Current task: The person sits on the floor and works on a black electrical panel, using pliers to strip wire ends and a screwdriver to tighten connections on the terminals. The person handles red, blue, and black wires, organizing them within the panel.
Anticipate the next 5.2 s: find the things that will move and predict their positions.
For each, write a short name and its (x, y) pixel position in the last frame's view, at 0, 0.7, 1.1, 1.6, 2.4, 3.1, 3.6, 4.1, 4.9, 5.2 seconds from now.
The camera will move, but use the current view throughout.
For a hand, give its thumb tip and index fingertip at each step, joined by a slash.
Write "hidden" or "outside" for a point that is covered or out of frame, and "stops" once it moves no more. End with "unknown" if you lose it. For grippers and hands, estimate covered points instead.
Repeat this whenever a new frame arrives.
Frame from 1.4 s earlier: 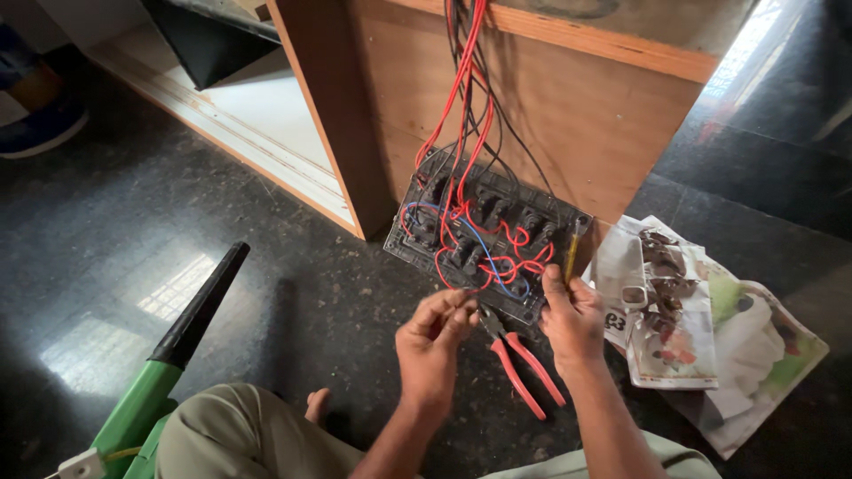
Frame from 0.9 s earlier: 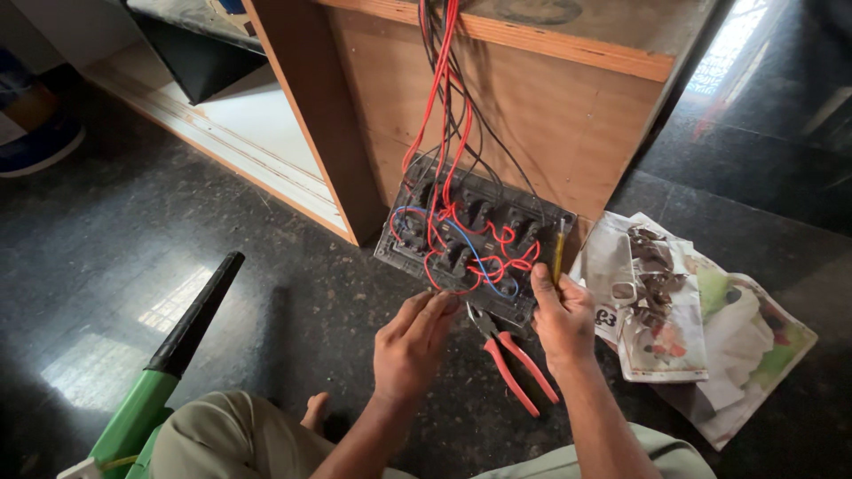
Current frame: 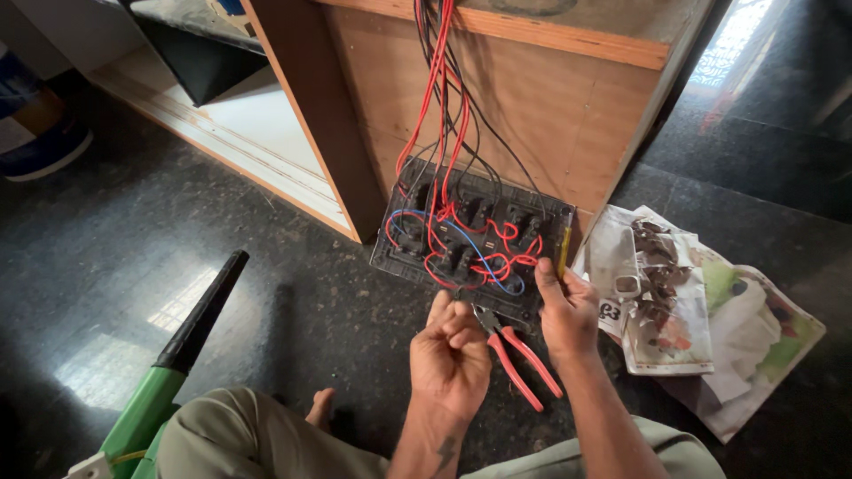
black electrical panel with wires: (471, 242) (475, 244) (473, 246) (439, 250) (459, 246) (458, 246) (461, 245) (464, 235) (468, 240) (470, 239)
left hand: (450, 310)/(447, 287) (459, 316)/(463, 286) (460, 308)/(460, 316) (470, 321)/(484, 312) (429, 290)/(425, 290) (436, 294)/(437, 284) (355, 278)/(342, 278) (365, 227)/(391, 242) (365, 245)/(381, 267) (367, 249)/(379, 273)
right hand: (543, 263)/(534, 280) (544, 265)/(535, 286) (546, 267)/(538, 292) (531, 270)/(518, 278) (536, 267)/(527, 288) (533, 268)/(531, 298) (534, 267)/(531, 293) (531, 268)/(535, 291) (539, 263)/(532, 270) (542, 265)/(530, 267)

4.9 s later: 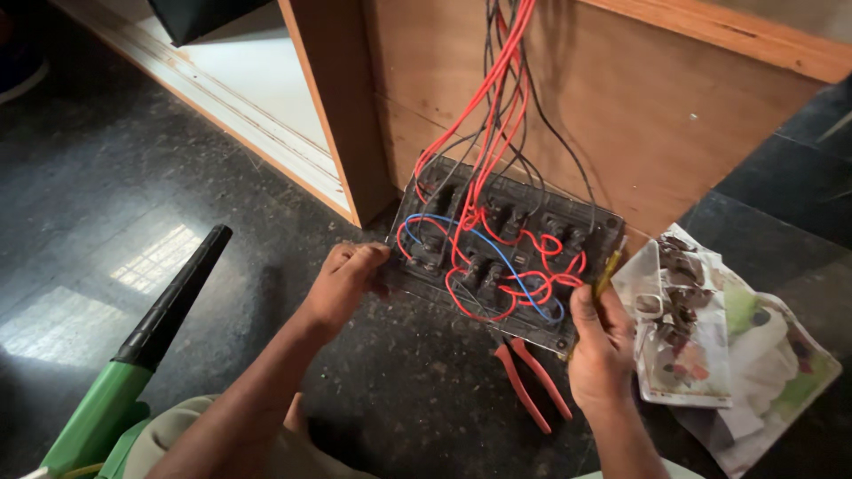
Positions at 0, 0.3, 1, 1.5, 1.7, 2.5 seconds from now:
black electrical panel with wires: (501, 253) (504, 253) (483, 249) stops
yellow tester screwdriver: (606, 274) (604, 277) (579, 279) (575, 278) stops
left hand: (377, 248)/(393, 274) (379, 254)/(391, 282) (394, 236)/(393, 274) (384, 250)/(403, 236) stops
right hand: (584, 290)/(572, 295) (586, 291)/(570, 290) (564, 291)/(548, 306) (559, 292)/(542, 304) stops

